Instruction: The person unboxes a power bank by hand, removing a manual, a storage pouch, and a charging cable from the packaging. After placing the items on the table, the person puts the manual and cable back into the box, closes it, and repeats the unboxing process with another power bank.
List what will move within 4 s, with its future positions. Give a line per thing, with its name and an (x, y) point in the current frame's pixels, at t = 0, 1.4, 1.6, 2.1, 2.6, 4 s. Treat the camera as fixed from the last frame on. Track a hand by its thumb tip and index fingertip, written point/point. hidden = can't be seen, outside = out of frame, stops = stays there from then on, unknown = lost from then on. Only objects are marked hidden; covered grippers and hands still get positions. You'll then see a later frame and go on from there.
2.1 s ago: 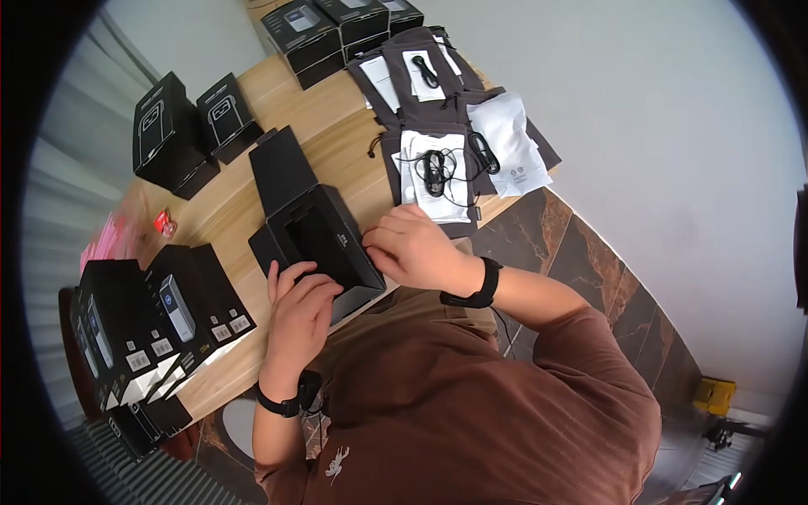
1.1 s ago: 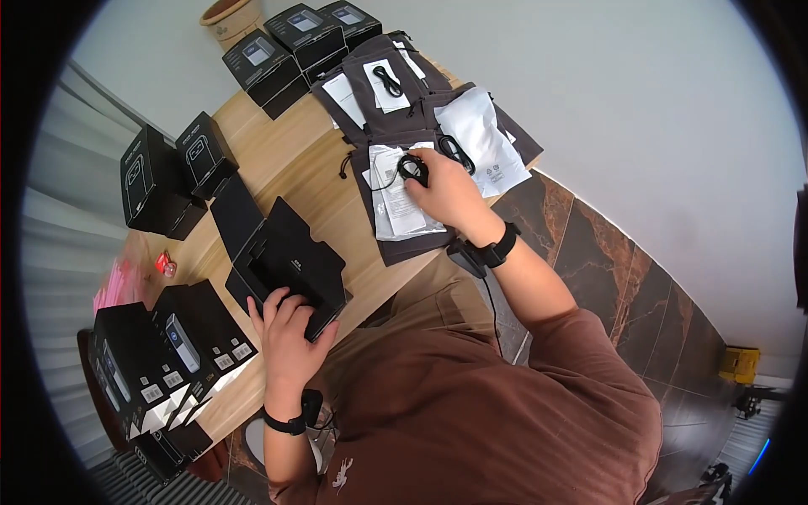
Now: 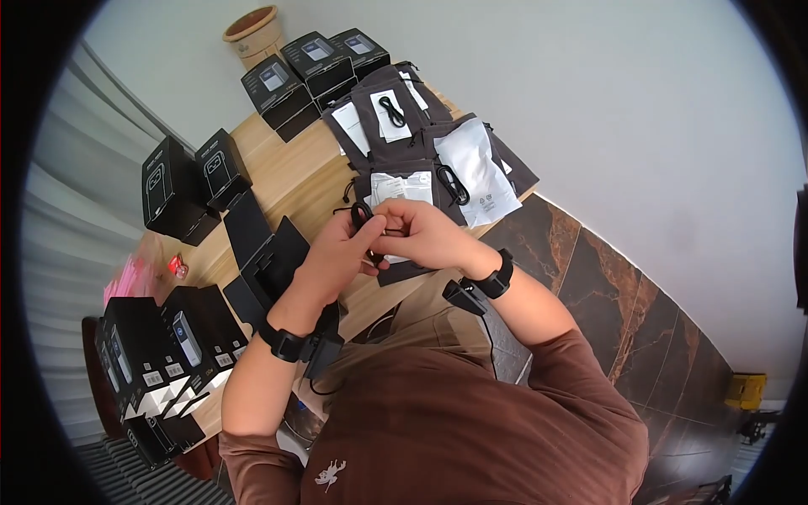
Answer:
coiled black charging cable: (365, 230) (353, 182) (359, 190) (343, 215) hidden (334, 207)
thin black lanyard cord: (389, 232) (449, 85) (477, 86) (418, 151) (394, 130) (389, 134)
thin black lanyard loop: hidden (459, 127) (473, 143) (424, 174) (424, 156) (479, 171)
left hand: (380, 219)/(383, 226) (346, 193)/(353, 185) (355, 201)/(367, 196) (345, 196)/(349, 187) (381, 163)/(381, 143) (357, 148)/(359, 161)
right hand: (374, 242)/(369, 232) (455, 81)/(458, 73) (473, 56)/(470, 51) (413, 156)/(409, 150) (393, 124)/(380, 130) (425, 117)/(423, 125)

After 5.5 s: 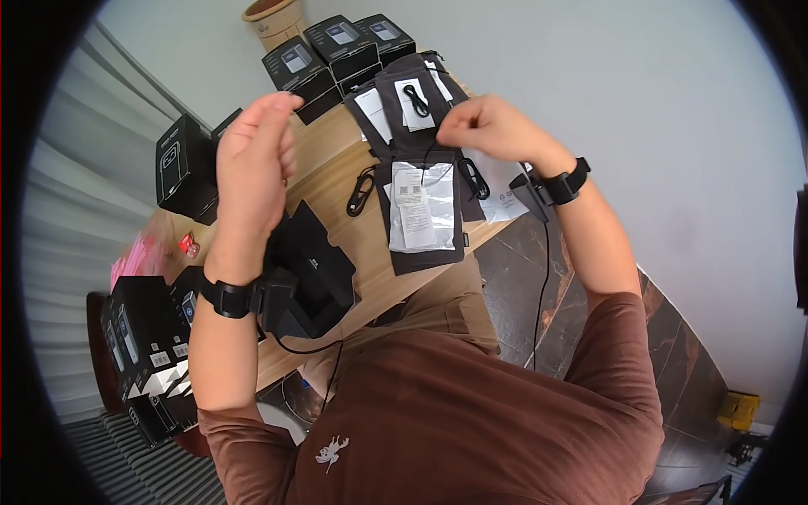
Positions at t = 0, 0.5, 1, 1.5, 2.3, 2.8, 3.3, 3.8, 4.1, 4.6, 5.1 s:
thin black lanyard cord: (300, 111) (377, 133) (358, 115) (373, 119) (416, 116) (493, 87) (464, 121) (433, 145) hidden hidden hidden
thin black lanyard loop: (425, 162) (420, 188) stops
gray drawstring pouch: (423, 213) (423, 213) (423, 213) (423, 213) (423, 213) (423, 213) (426, 208) (435, 192) (418, 183) (413, 173) (419, 176)
left hand: (279, 99)/(299, 105) (341, 122)/(356, 131) (331, 127)/(361, 126) (342, 134)/(366, 157) (399, 90)/(419, 73) (432, 130)/(431, 119) (411, 162)/(415, 161) (420, 146)/(421, 141) (397, 138)/(399, 134) (386, 129)/(386, 123) (392, 134)/(394, 129)
right hand: (443, 137)/(445, 140) (394, 183)/(370, 162) (374, 94)/(375, 116) (413, 46)/(406, 79) (405, 124)/(381, 121) (489, 91)/(479, 105) (457, 128)/(457, 137) (439, 155)/(449, 152) (413, 139)/(413, 145) (416, 123)/(412, 130) (445, 129)/(407, 122)

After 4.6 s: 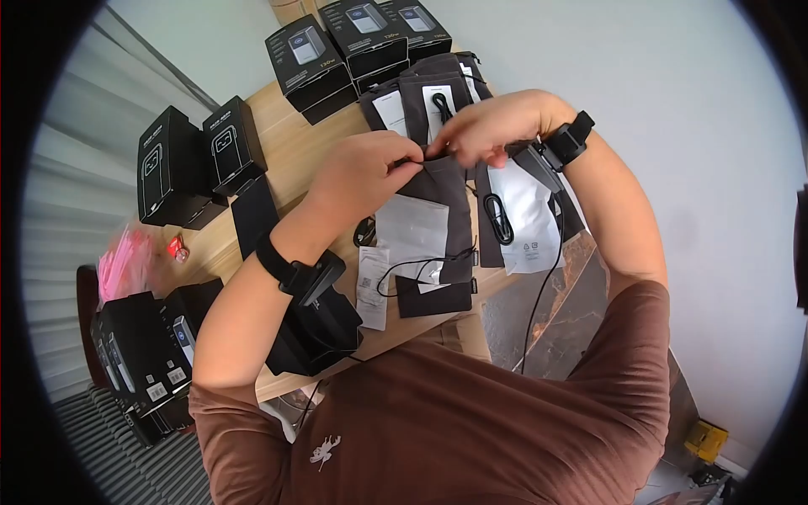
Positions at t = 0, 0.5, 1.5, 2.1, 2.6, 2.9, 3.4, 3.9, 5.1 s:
open black packaging box: (311, 326) (311, 326) (311, 326) (290, 314) (280, 319) (273, 322) (270, 337) (281, 321) (244, 379)
coiled black charging cable: (365, 231) (365, 231) (365, 231) (365, 231) (365, 231) (365, 231) (352, 234) (337, 237) (354, 135)
translucent plastic bag: (412, 231) (412, 231) (412, 231) (412, 231) (412, 231) (412, 231) (412, 231) (412, 231) (294, 209)
white paper manual: (372, 288) (372, 288) (369, 293) (372, 283) (275, 322) (284, 316) (294, 318) stops
gray drawstring pouch: (436, 215) (442, 217) (412, 226) stops
left hand: (412, 167)/(414, 158) (420, 177)/(423, 169) (258, 341)/(255, 334) (322, 372)/(300, 347) (334, 392)/(324, 383) (320, 391)/(312, 388) (313, 386)/(305, 380) (327, 379)/(315, 357) (281, 390)/(270, 380)
right hand: (451, 165)/(442, 165) (483, 175)/(438, 157) (376, 288)/(359, 246) (380, 277)/(379, 260) (303, 343)/(300, 343) (305, 333)/(301, 333) (304, 321)/(281, 301) (343, 239)/(322, 229) (337, 154)/(342, 139)

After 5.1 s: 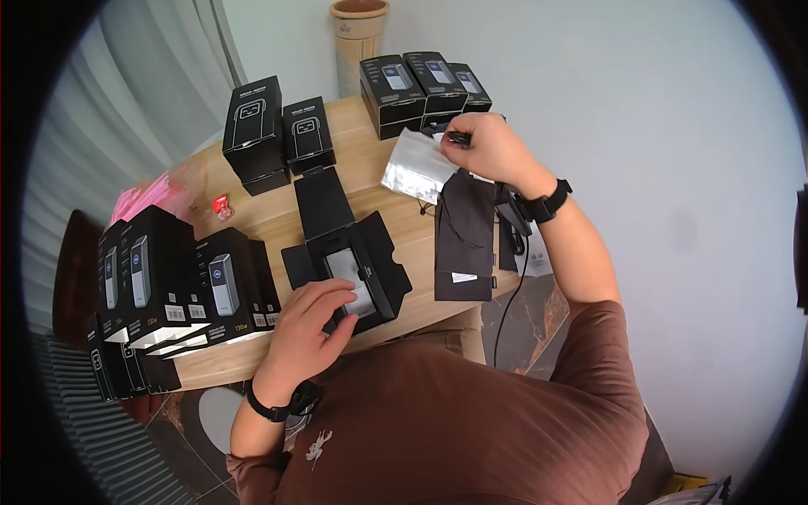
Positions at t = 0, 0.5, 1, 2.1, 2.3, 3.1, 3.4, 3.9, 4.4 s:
open black packaging box: (347, 275) (307, 264) stops
coiled black charging cable: (460, 138) (383, 316) (378, 299) (384, 298) (383, 306) (394, 295) (383, 279) (361, 304) (347, 294)
translucent plastic bag: (419, 165) (324, 260) (313, 285) (327, 282) (334, 280) (352, 278) (366, 292) (357, 329) (347, 333)
left hand: (350, 318)/(351, 299) (338, 279)/(348, 267) (354, 314)/(353, 308) (347, 314)/(349, 318) (352, 314)/(349, 321) (353, 291)/(350, 283) (354, 281)/(349, 276) (342, 283)/(338, 286) (336, 260)/(333, 282)
right hand: (447, 146)/(450, 138) (370, 304)/(366, 297) (365, 319)/(350, 293) (362, 310)/(357, 299) (369, 308)/(368, 298) (381, 301)/(378, 283) (372, 293)/(354, 263) (376, 314)/(356, 292) (378, 310)/(351, 279)

